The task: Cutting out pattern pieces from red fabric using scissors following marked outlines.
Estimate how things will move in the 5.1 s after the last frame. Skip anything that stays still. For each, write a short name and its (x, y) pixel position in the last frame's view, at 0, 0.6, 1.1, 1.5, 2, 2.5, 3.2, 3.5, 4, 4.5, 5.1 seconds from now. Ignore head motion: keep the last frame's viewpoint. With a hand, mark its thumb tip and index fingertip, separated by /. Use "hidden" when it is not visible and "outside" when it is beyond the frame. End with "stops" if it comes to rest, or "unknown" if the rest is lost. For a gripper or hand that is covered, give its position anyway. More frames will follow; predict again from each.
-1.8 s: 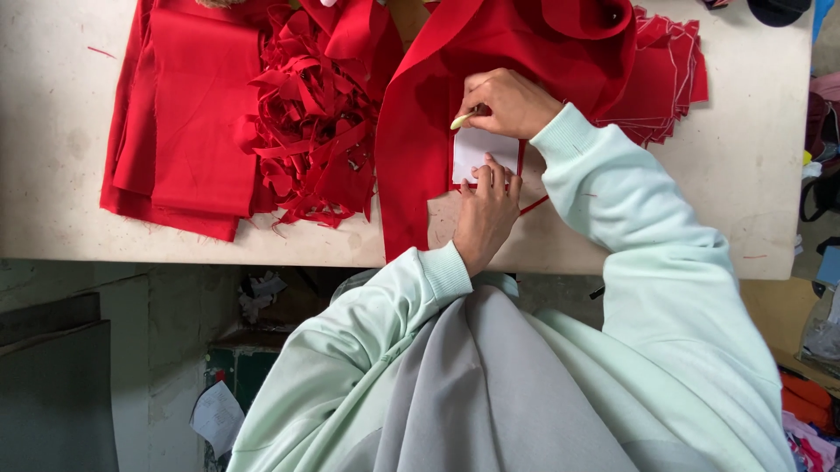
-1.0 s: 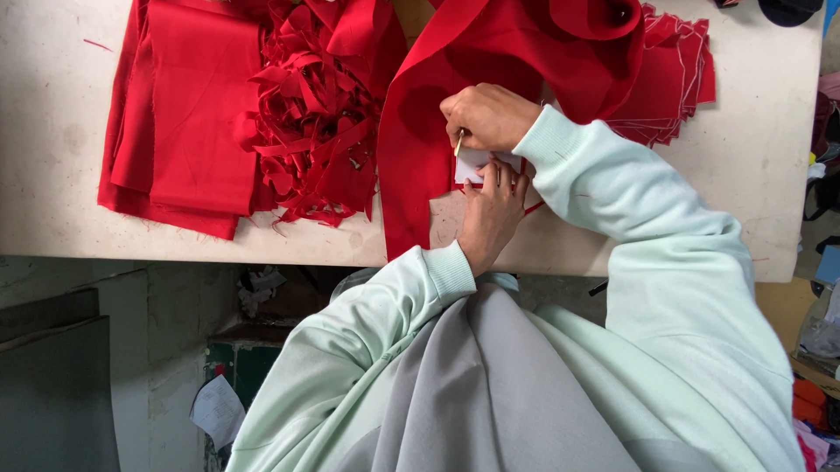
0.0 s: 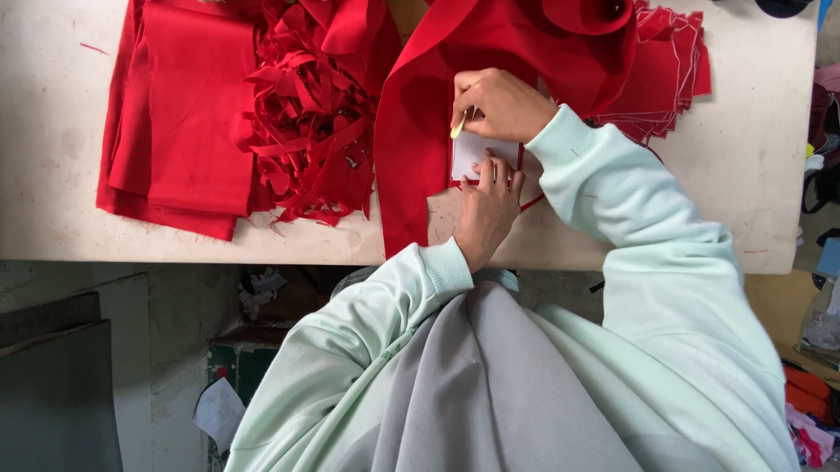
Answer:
yellow tailor's chalk: (458, 126) (489, 100) (526, 177) (525, 177) (497, 174) (507, 172) (506, 176) (469, 177) (457, 177) (517, 162) (553, 146)
white paper pattern template: (478, 151) (482, 134) (499, 145) (500, 150) (500, 144) (496, 147) (499, 148) (503, 135) (505, 136) (497, 149) (493, 164)
long red fabric sheet: (470, 60) (472, 60) (483, 65) (484, 67) (483, 66) (481, 68) (483, 67) (484, 66) (484, 66) (482, 67) (489, 65)
left hand: (498, 189)/(501, 173) (478, 167)/(491, 173) (478, 163)/(491, 156) (477, 165)/(491, 155) (476, 157)/(490, 151) (474, 161)/(491, 154) (476, 163)/(490, 156) (474, 155)/(489, 151) (467, 150)/(483, 150) (476, 163)/(490, 154) (487, 207)/(500, 163)
right hand: (458, 123)/(454, 129) (487, 101)/(491, 99) (531, 182)/(527, 175) (527, 183)/(523, 176) (499, 181)/(496, 176) (509, 176)/(507, 172) (506, 182)/(504, 178) (477, 182)/(475, 179) (460, 182)/(462, 178) (514, 167)/(515, 152) (559, 157)/(573, 134)

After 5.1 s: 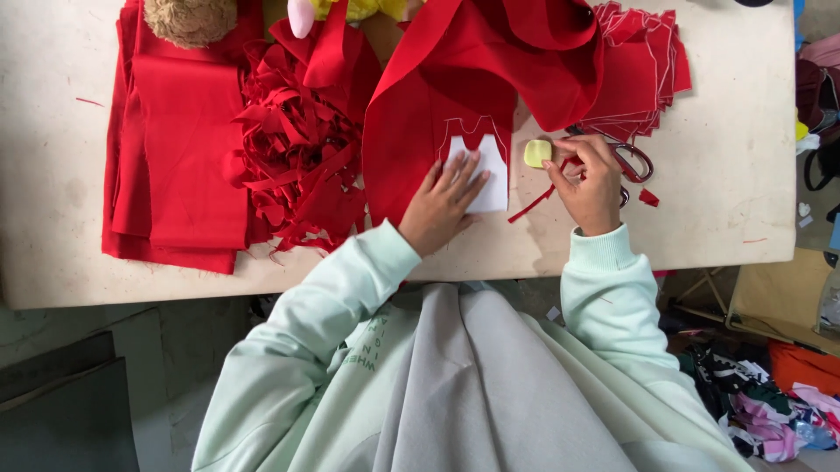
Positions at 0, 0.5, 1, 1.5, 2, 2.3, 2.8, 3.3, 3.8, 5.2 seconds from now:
white paper pattern template: (482, 174) (481, 203) (442, 202) (320, 153) (325, 158) stops
red-handled scissors: (622, 155) (602, 155) (600, 156) (598, 177) (527, 208) (481, 238) (494, 237) (481, 226) (477, 216) (475, 207)
left hand: (480, 217)/(488, 174) (468, 236)/(480, 158) (444, 188)/(439, 132) (305, 137)/(280, 92) (428, 205)/(424, 184) (452, 198)/(455, 152) (459, 178)/(468, 133) (443, 177)/(445, 182) (451, 184)/(450, 188) (452, 181)/(448, 186)
right hand: (545, 162)/(557, 140) (601, 182)/(617, 165) (606, 189)/(620, 165) (591, 206)/(619, 178) (537, 216)/(503, 224) (496, 240)/(457, 245) (502, 235)/(478, 249) (484, 226)/(471, 241) (476, 221)/(466, 231) (476, 216)/(465, 227)

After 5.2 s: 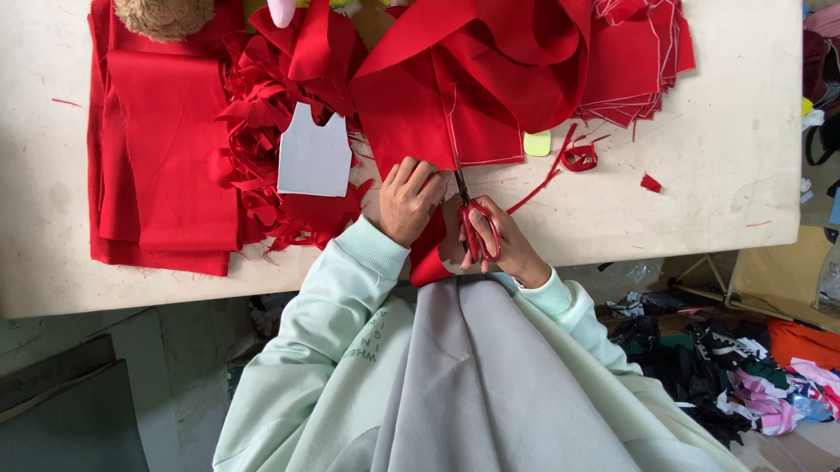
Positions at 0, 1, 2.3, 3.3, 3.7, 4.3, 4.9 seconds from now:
red-handled scissors: (469, 208) (468, 209) (469, 200) (469, 196) (468, 197) (468, 189) (467, 184)
right hand: (471, 211)/(461, 221) (467, 212)/(462, 221) (469, 203)/(462, 211) (468, 201)/(463, 208) (465, 201)/(462, 206) (466, 190)/(460, 202) (463, 188)/(461, 199)

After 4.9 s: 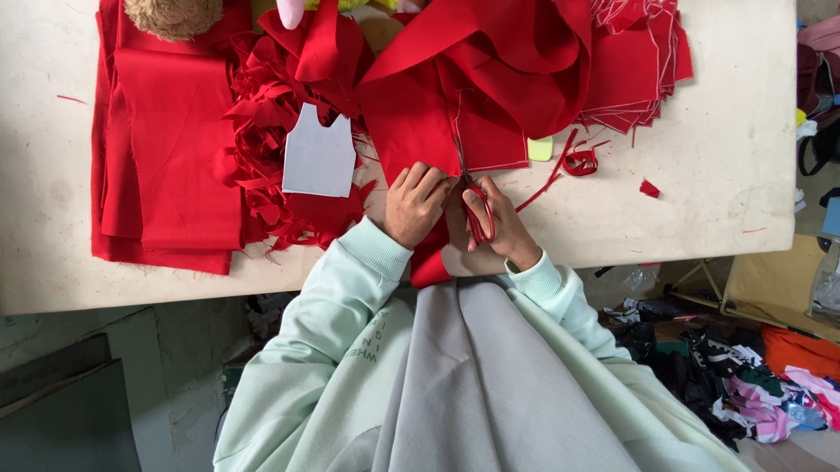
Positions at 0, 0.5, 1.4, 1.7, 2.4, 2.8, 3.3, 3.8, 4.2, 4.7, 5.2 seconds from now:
red-handled scissors: (470, 186) (469, 186) (471, 184) (469, 180) (470, 180) (469, 177) (469, 178) (468, 173) (467, 166) stops
right hand: (467, 190)/(464, 201) (475, 186)/(464, 203) (479, 181)/(464, 197) (473, 179)/(465, 195) (470, 179)/(465, 194) (469, 177)/(463, 192) (468, 179)/(467, 191) (468, 174)/(462, 191) (469, 164)/(465, 179) stops

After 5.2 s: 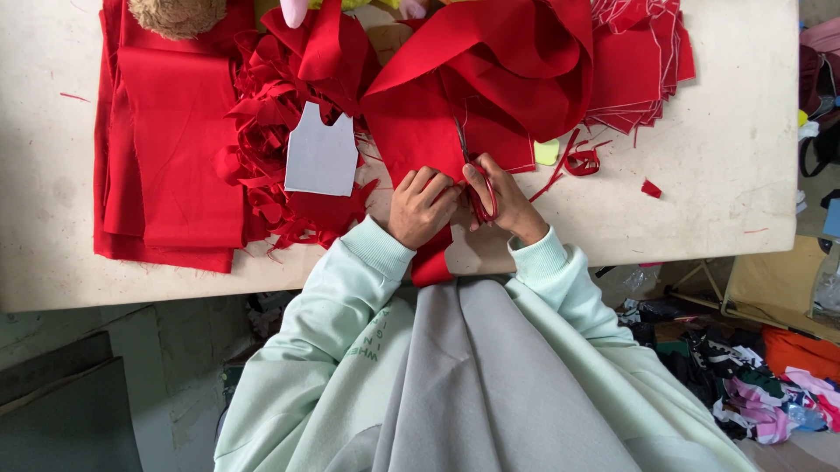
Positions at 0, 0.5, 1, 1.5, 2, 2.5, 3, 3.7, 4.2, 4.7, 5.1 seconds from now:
red-handled scissors: (469, 164) (469, 156) (469, 157) (467, 152) (466, 147) (466, 145) (466, 143) (611, 88) (668, 93) (598, 17) (580, 27)
long red fabric sheet: (469, 80) (470, 81) (470, 82) (468, 81) (470, 82) (471, 83) (471, 82) (490, 85) (519, 73) (506, 66) (466, 61)
left hand: (454, 190)/(454, 196) (457, 191)/(457, 196) (458, 190)/(456, 197) (457, 193)/(457, 197) (460, 192)/(460, 197) (460, 193)/(460, 197) (460, 192)/(459, 196) (460, 71)/(443, 19) (509, 1)/outside unknown
right hand: (470, 164)/(467, 178) (469, 156)/(468, 171) (467, 157)/(466, 171) (468, 150)/(464, 168) (467, 144)/(465, 160) (464, 146)/(466, 163) (467, 143)/(467, 159) (561, 101)/(622, 81) (613, 93)/(659, 78) (548, 10)/outside (533, 30)/outside

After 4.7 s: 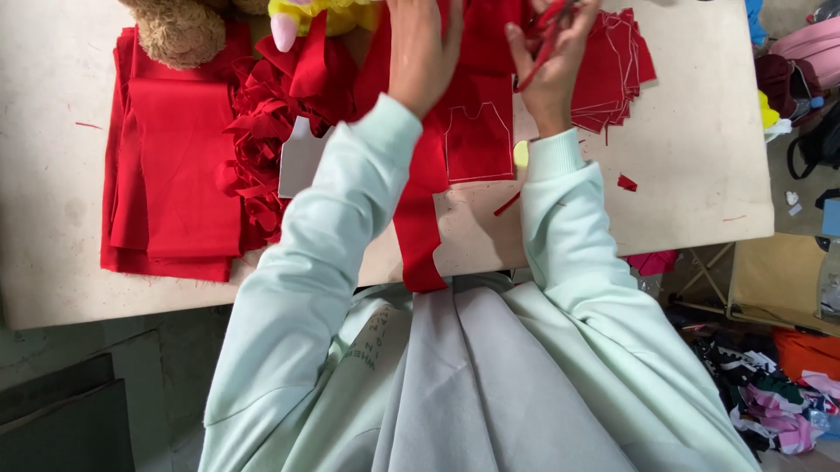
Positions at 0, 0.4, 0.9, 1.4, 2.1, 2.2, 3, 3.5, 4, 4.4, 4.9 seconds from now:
red-handled scissors: (551, 24) (534, 32) (512, 124) (515, 164) (543, 197) (538, 195) (527, 189) stops
long red fabric sheet: (475, 72) (444, 75) (433, 99) (427, 110) stops
right hand: (508, 21)/outside (494, 37)/(535, 3) (509, 134)/(502, 112) (511, 176)/(517, 181) (542, 213)/(552, 215) (540, 210)/(551, 214) (528, 202)/(539, 206) stops

